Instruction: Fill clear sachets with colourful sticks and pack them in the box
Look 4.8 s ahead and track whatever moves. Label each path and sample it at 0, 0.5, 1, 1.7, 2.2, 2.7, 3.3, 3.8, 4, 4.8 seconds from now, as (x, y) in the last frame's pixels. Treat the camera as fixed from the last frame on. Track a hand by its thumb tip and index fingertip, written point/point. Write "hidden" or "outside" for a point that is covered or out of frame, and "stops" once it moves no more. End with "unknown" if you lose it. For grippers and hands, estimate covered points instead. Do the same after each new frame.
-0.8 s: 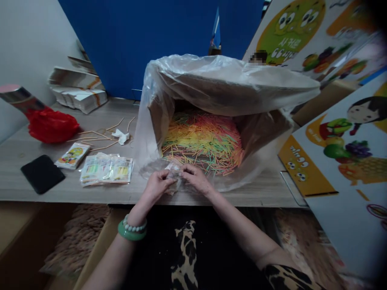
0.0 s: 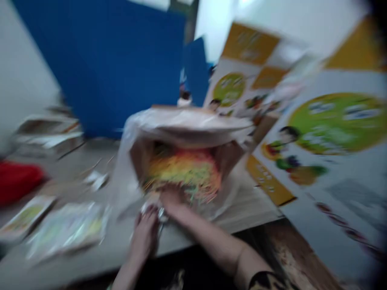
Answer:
clear printed sachet: (154, 212) (155, 209) (156, 207) (177, 203) (167, 205) (166, 210) (171, 213) (173, 213) (173, 215) (176, 204)
small bunch of colourful sticks: hidden hidden hidden (182, 198) (178, 201) (184, 196) (175, 198) (176, 203) stops

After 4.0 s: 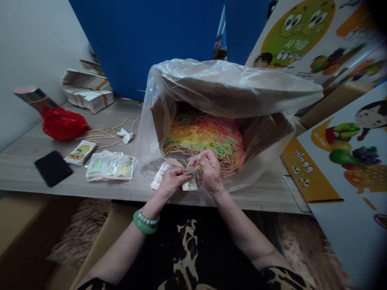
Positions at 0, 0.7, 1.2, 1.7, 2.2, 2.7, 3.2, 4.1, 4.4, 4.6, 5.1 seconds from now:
clear printed sachet: (190, 178) (194, 170) (190, 164) (140, 170) (137, 165) stops
clear printed sachet: hidden hidden hidden hidden hidden hidden (171, 171) (178, 172) (181, 172) (183, 172) (190, 168)
small bunch of colourful sticks: (194, 169) (195, 169) (190, 166) (140, 172) (137, 168) stops
left hand: (194, 176)/(188, 180) (196, 164)/(191, 173) (188, 160)/(192, 158) (146, 157)/(146, 156) (162, 170)/(155, 170) (165, 174)/(158, 169) (169, 175)/(167, 180) unknown
right hand: (199, 155)/(198, 159) (194, 159)/(187, 157) (196, 165)/(196, 166) (198, 174)/(196, 176) (200, 174)/(197, 176) (195, 168)/(195, 166) (214, 162)/(211, 161) (217, 167)/(211, 162) (224, 162)/(220, 158) (216, 158)/(211, 158) (196, 166)/(195, 167)

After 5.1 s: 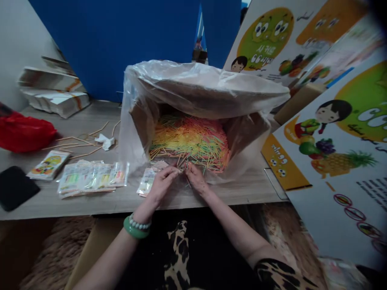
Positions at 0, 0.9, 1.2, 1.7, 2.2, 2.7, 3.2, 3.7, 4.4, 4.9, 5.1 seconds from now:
clear printed sachet: (178, 172) (190, 177) (194, 177) (182, 177) (181, 181) (175, 181) (181, 181) (180, 180) (181, 175) (180, 170) (180, 170)
small bunch of colourful sticks: (187, 167) hidden hidden (191, 167) (190, 171) (192, 170) (189, 168) (185, 171) (181, 172) stops
left hand: (177, 172)/(180, 174) (190, 174)/(192, 177) (194, 175)/(198, 177) (182, 169)/(180, 170) (184, 178)/(182, 177) (181, 178)/(179, 181) (185, 181)/(174, 186) (184, 179)/(174, 186) (178, 172)/(178, 181) (180, 165)/(183, 164) (180, 165)/(183, 164)
right hand: (184, 168)/(182, 170) (186, 171)/(188, 173) (184, 171)/(185, 172) (188, 170)/(187, 170) (189, 169)/(188, 171) (191, 166)/(191, 168) (192, 156)/(192, 158) (188, 161)/(189, 162) (183, 166)/(180, 167) (190, 167)/(185, 159) (186, 171)/(187, 171)

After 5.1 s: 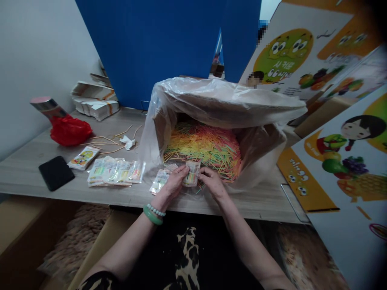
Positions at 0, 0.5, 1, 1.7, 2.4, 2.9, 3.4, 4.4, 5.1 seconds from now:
clear printed sachet: (192, 173) (175, 181) (138, 171) stops
clear printed sachet: hidden hidden hidden (165, 182) (164, 177) (183, 173) (200, 178) (199, 180) (184, 184)
small bunch of colourful sticks: (192, 175) (176, 182) hidden hidden (138, 172) stops
small bunch of colourful sticks: hidden hidden hidden hidden hidden (197, 167) hidden hidden (199, 177)
left hand: (192, 167)/(194, 168) (174, 173)/(175, 176) (155, 174)/(151, 175) (155, 173)/(159, 171) (169, 173)/(169, 175) (184, 173)/(185, 177) (197, 173)/(199, 176) (198, 180)/(199, 183) (190, 181)/(188, 179)
right hand: (197, 175)/(198, 175) (181, 180)/(182, 183) (188, 183)/(184, 184) (200, 149)/(196, 147) (205, 144)/(203, 141) (192, 169)/(189, 166) (190, 174)/(188, 172) (192, 179)/(191, 177) (194, 178)/(192, 175)

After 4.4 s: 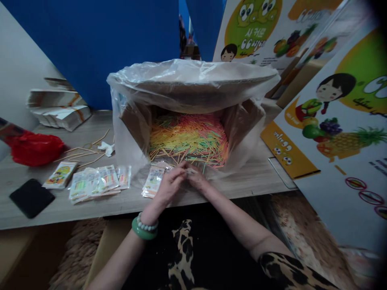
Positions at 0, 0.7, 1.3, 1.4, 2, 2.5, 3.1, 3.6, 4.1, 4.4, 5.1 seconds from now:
clear printed sachet: (187, 173) (173, 181) stops
small bunch of colourful sticks: hidden (187, 170) (184, 170) (185, 170) (177, 165) (173, 168) (170, 173) (171, 174) (168, 172) (169, 172) (172, 178)
left hand: (185, 174)/(187, 176) (176, 177)/(175, 174) (178, 178)/(177, 181) (177, 178)/(175, 181) (178, 179)/(173, 184) (176, 179)/(169, 186) (177, 181)/(172, 186) (179, 183)/(171, 189) (176, 179)/(169, 185) (176, 179)/(167, 186) (176, 173)/(176, 179)
right hand: (181, 173)/(180, 171) (183, 172)/(180, 170) (185, 172)/(182, 173) (186, 169)/(183, 170) (180, 154)/(180, 153) (178, 154)/(179, 152) (172, 160)/(172, 159) (167, 160)/(169, 158) (170, 157)/(170, 157) (172, 154)/(173, 155) (170, 164)/(168, 167)

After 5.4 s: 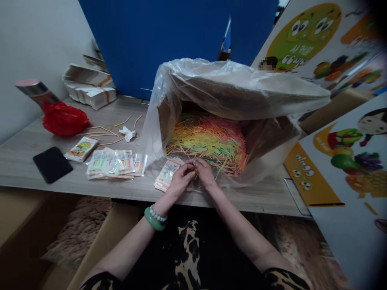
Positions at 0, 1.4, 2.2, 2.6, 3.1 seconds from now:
clear printed sachet: (195, 175) (186, 174) (128, 161) (140, 164) (140, 164)
clear printed sachet: (166, 175) (166, 175) (168, 174) (176, 165) (187, 173)
small bunch of colourful sticks: (195, 175) (185, 174) (151, 168) (139, 165) (139, 165)
left hand: (197, 173)/(195, 171) (187, 171)/(188, 171) (135, 157)/(136, 152) (180, 170)/(177, 166) (192, 178)/(186, 183)
right hand: (194, 162)/(190, 163) (188, 173)/(191, 177) (178, 171)/(177, 169) (182, 169)/(181, 163) (204, 171)/(208, 171)

